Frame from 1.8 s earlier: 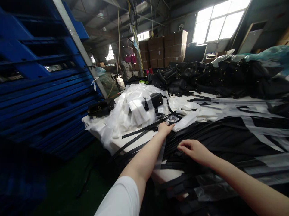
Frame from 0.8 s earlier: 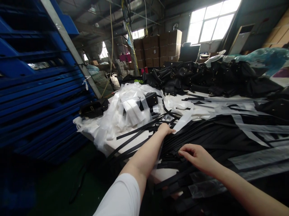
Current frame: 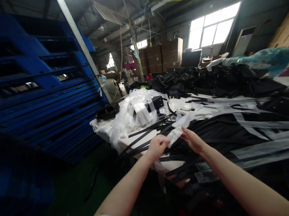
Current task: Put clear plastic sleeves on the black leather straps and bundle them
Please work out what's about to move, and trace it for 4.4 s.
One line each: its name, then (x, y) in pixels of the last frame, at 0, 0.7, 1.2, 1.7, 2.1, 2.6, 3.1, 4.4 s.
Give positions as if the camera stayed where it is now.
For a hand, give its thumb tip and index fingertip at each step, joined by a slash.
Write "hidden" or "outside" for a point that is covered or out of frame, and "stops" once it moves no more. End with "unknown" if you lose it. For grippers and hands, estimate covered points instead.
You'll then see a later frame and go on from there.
clear plastic sleeve: (176, 132) outside outside (162, 209) (158, 207) (146, 208) (148, 205) (156, 194)
left hand: (168, 140)/(167, 145) (141, 185)/(152, 201) (147, 183)/(161, 198) (163, 209)/(164, 193) (161, 197)/(161, 191) (161, 200)/(157, 182) (160, 194)/(154, 197) (166, 207)/(167, 210)
right hand: (181, 128)/(178, 130) (150, 197)/(150, 203) outside (160, 209)/outside (166, 209)/(158, 208) (159, 186)/(162, 189) (157, 206)/(157, 197) (155, 183)/(157, 181)

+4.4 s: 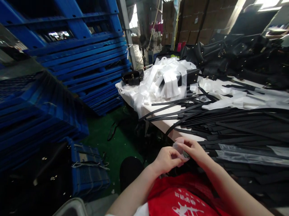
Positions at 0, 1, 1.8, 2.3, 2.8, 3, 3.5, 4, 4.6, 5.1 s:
clear plastic sleeve: (180, 150) (152, 147) (154, 145) (154, 145) (147, 144) (139, 140) (150, 154) (162, 169) (164, 171) (166, 171)
pair of black leather straps: hidden (166, 108) (175, 107) (174, 106) (166, 109) (162, 116) (173, 126) (191, 127) (191, 133) (197, 127)
left hand: (187, 160)/(185, 163) (157, 152)/(155, 157) (159, 148)/(156, 152) (157, 150)/(156, 153) (151, 147)/(150, 151) (145, 143)/(143, 146) (150, 152)/(152, 151) (162, 176)/(160, 173) (163, 171)/(165, 170) (167, 174)/(167, 173)
right hand: (178, 143)/(178, 143) (175, 102)/(174, 103) (173, 103)/(170, 105) (176, 106)/(174, 102) (167, 107)/(166, 108) (167, 113)/(165, 113) (173, 132)/(170, 127) (167, 150)/(168, 159) (192, 136)/(187, 148) (210, 121)/(201, 128)

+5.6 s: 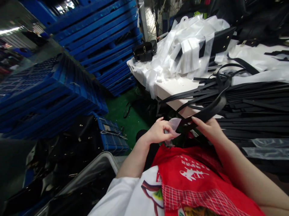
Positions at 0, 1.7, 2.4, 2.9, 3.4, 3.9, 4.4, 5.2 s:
clear plastic sleeve: (172, 129) (177, 135) (182, 134) (185, 130) (182, 137) (177, 138) (169, 141) (168, 132)
pair of black leather straps: (212, 109) (206, 106) (217, 117) (205, 106) (208, 106) (204, 115) (210, 110) (195, 101)
left hand: (178, 138)/(175, 138) (186, 136)/(183, 136) (190, 139)/(186, 137) (186, 128)/(186, 130) (190, 132)/(187, 140) (189, 127)/(188, 136) (185, 126)/(183, 134) (176, 122)/(176, 128)
right hand: (191, 120)/(190, 121) (197, 118)/(191, 128) (223, 117)/(202, 124) unknown

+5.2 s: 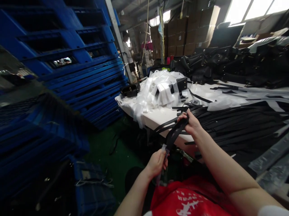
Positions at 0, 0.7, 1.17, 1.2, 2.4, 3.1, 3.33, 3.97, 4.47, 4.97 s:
clear plastic sleeve: (162, 165) (174, 154) (174, 146) (174, 146) (165, 167) (166, 162) (167, 156) (179, 147) (187, 138) (187, 145)
pair of black leather straps: (177, 129) (184, 135) (179, 134) (179, 134) (176, 133) (177, 122) (178, 114) (198, 104) (187, 131) (186, 141)
left hand: (166, 152)/(169, 158) (173, 148)/(177, 158) (172, 141)/(174, 150) (171, 141)/(174, 150) (164, 145)/(170, 154) (168, 133)/(174, 141) (173, 121)/(177, 129) (196, 106)/(197, 118) (219, 65)/(212, 89) (210, 75)/(204, 95)
right hand: (188, 108)/(186, 114) (186, 114)/(187, 121) (176, 122)/(176, 128) (176, 123)/(176, 129) (182, 108)/(182, 119) (178, 109)/(176, 118) (179, 101)/(174, 109) (240, 27)/(256, 6) (230, 32)/(202, 56) (218, 57)/(195, 60)

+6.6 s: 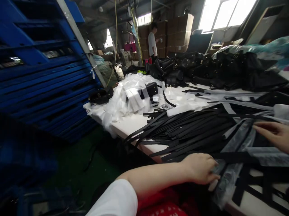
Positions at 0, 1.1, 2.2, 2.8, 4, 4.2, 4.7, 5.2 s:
clear plastic sleeve: (231, 150) (223, 161) stops
pair of black leather straps: (233, 148) (223, 160) stops
clear plastic sleeve: (182, 109) (154, 118) (138, 175) (126, 182) (104, 199) (105, 194) (108, 200) (118, 196)
left hand: (223, 181)/(218, 168) (148, 118)/(150, 124) unknown
right hand: (246, 129)/(246, 128) (163, 139)/(162, 138) (155, 138)/(155, 140) (133, 168)/(136, 166) (122, 187)/(130, 185) (123, 190)/(132, 187) (121, 203)/(130, 202) (127, 184)/(131, 183)

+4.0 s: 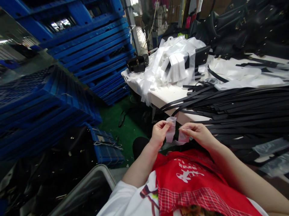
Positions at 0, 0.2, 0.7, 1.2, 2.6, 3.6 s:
clear plastic sleeve: (173, 132) (172, 130) (172, 135) (184, 133) (154, 123) (161, 121)
black leather strap: hidden hidden (179, 101) (179, 101) (173, 93) (183, 102)
left hand: (173, 123)/(172, 125) (173, 124)/(172, 126) (177, 127)/(175, 128) (178, 132)/(182, 134) (156, 125)/(158, 126) (163, 124)/(161, 128)
right hand: (181, 131)/(181, 133) (179, 134)/(183, 136) (173, 142)/(179, 144) (179, 132)/(179, 133) (172, 90)/(169, 93) (188, 107)/(188, 107)

